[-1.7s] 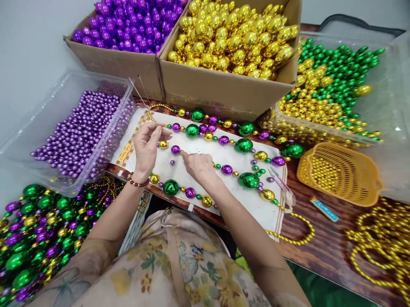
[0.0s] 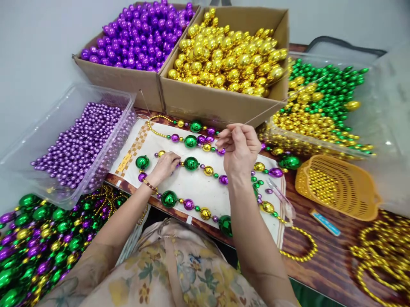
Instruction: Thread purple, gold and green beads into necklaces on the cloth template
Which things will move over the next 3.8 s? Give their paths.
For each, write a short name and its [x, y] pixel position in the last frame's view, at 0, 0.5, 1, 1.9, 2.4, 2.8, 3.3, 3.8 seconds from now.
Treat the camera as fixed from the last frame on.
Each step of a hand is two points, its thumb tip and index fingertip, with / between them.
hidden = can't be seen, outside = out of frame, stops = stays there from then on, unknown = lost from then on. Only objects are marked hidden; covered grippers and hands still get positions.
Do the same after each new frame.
long beading needle: [272, 106] [249, 132] [213, 165] [212, 172] [208, 168] [204, 163] [198, 158] [190, 161]
left hand: [178, 159]/[182, 162] [178, 156]/[181, 153] [206, 112]/[206, 107] [338, 118]/[324, 123] [324, 107]/[323, 109] outside [170, 138]/[173, 135] [166, 137]/[170, 134]
right hand: [238, 125]/[228, 128] [236, 151]/[230, 148] [226, 173]/[216, 167] [225, 182]/[214, 178] [216, 190]/[210, 186] [225, 176]/[214, 171] [212, 172]/[205, 173] [202, 172]/[197, 173]

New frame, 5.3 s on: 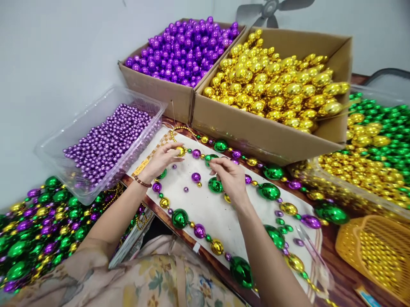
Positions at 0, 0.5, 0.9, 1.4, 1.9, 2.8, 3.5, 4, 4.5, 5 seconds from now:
long beading needle: [200, 158] [194, 160] [194, 159] [196, 162] [214, 141] [190, 155] [189, 152] [178, 132] [206, 131] [232, 124]
gold oval bead: [181, 151] [172, 137] [176, 140] [182, 146] [214, 146] [194, 161] [188, 152] [179, 141] hidden hidden
small green bead: [208, 159] [204, 169] [202, 168] [200, 168] [217, 158] [203, 169] [195, 160] [181, 151] hidden hidden
small purple bead: hidden hidden hidden hidden hidden [171, 138] [181, 144] hidden hidden hidden
left hand: [181, 151]/[184, 146] [171, 134]/[174, 130] [177, 139]/[179, 133] [189, 151]/[189, 141] [174, 164]/[175, 165] [171, 137]/[176, 135] [181, 142]/[185, 141] [181, 123]/[185, 130] [203, 141]/[198, 150] [203, 149]/[200, 156]
right hand: [212, 162]/[210, 164] [209, 174]/[205, 175] [205, 172]/[202, 174] [201, 171]/[199, 174] [214, 164]/[215, 164] [206, 174]/[203, 176] [197, 165]/[197, 165] [182, 156]/[187, 150] [209, 124]/[208, 130] [217, 126]/[219, 132]

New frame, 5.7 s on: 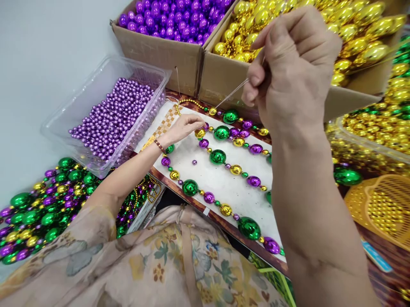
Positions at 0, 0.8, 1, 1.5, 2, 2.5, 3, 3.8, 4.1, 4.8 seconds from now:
purple, gold and green bead necklace: [232, 191] [226, 190] [225, 189] [220, 189] [221, 188] [217, 189] [225, 189] [278, 213] [265, 207] [222, 194]
long beading needle: [249, 80] [223, 59] [210, 73] [191, 64] [192, 68] [179, 62] [288, 115] hidden hidden hidden
gold oval bead: [200, 133] [187, 141] stops
left hand: [204, 124]/[204, 129] [177, 133]/[179, 136] [176, 133]/[178, 135] [174, 134]/[176, 135] [172, 134]/[172, 136] [180, 127]/[176, 128] [175, 129]/[170, 129] [177, 129]/[170, 128] [175, 129]/[169, 128] [175, 131]/[172, 133]
right hand: [263, 26]/[256, 54] [202, 87]/[200, 93] [193, 99]/[194, 106] [186, 108]/[187, 111] [189, 106]/[190, 111] [175, 101]/[179, 107] [298, 100]/[298, 102] [355, 230]/[344, 225] [341, 217]/[335, 216] [179, 127]/[177, 130]

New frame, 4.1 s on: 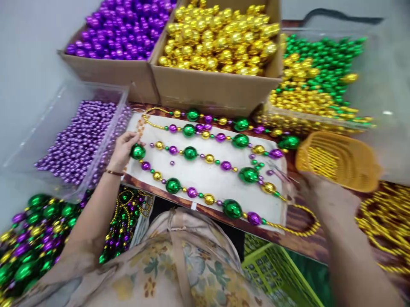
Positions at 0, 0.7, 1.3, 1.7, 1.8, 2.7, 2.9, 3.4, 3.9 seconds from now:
purple, gold and green bead necklace: [209, 179] [176, 179] [172, 176] [166, 176] [167, 175] [178, 175] [177, 177] [174, 180] [161, 181]
left hand: [140, 137]/[135, 137] [140, 139]/[139, 141] [142, 145]/[136, 136] [139, 145]/[137, 146] [141, 148]/[138, 147] [129, 144]/[129, 148] [128, 144]/[128, 147] [129, 142]/[127, 145] [137, 142]/[138, 144]
right hand: [289, 174]/[287, 175] [143, 134]/[143, 137] [139, 133]/[139, 136] [132, 135]/[134, 136] [134, 131]/[136, 132] [151, 153]/[152, 155] [150, 154]/[151, 156] [151, 150]/[152, 153] [130, 131]/[133, 135]

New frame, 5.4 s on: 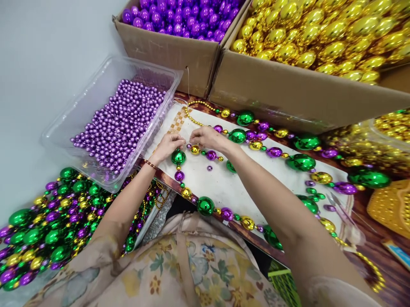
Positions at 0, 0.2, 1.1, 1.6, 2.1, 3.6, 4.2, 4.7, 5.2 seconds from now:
purple, gold and green bead necklace: [249, 203] [250, 204] [249, 204] [248, 212] [245, 211] [245, 208] [247, 209] [248, 209] [248, 206]
gold oval bead: [195, 149] [195, 149] [195, 149] [186, 161] [189, 158] [193, 153] [197, 154] [197, 148] [203, 158]
small green bead: [203, 153] [203, 153] [203, 153] [193, 167] [196, 164] hidden hidden [203, 154] hidden
small purple bead: [189, 146] [189, 146] [189, 146] [181, 155] [184, 153] [188, 147] [190, 144] [192, 142] [198, 149]
left hand: [186, 141]/[184, 144] [185, 140]/[182, 145] [181, 141]/[179, 143] [176, 146]/[173, 149] [180, 145]/[178, 148] [184, 143]/[182, 145] [188, 141]/[186, 145] [182, 133]/[181, 136] [192, 129]/[189, 136]
right hand: [190, 142]/[190, 144] [192, 138]/[192, 141] [203, 162]/[205, 152] [201, 176]/[198, 170] [184, 145]/[183, 146] [192, 146]/[188, 149] [187, 146]/[186, 147] [200, 139]/[197, 142] [219, 147]/[219, 155]

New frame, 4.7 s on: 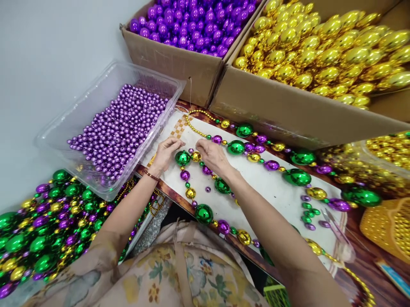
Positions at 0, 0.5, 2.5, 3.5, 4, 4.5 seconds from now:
gold oval bead: [196, 157] [201, 168] hidden hidden hidden hidden
small purple bead: [191, 151] [197, 160] hidden hidden hidden hidden
left hand: [182, 142]/[181, 145] [192, 140]/[189, 146] unknown
right hand: [199, 148]/[196, 151] [218, 159]/[218, 166] unknown

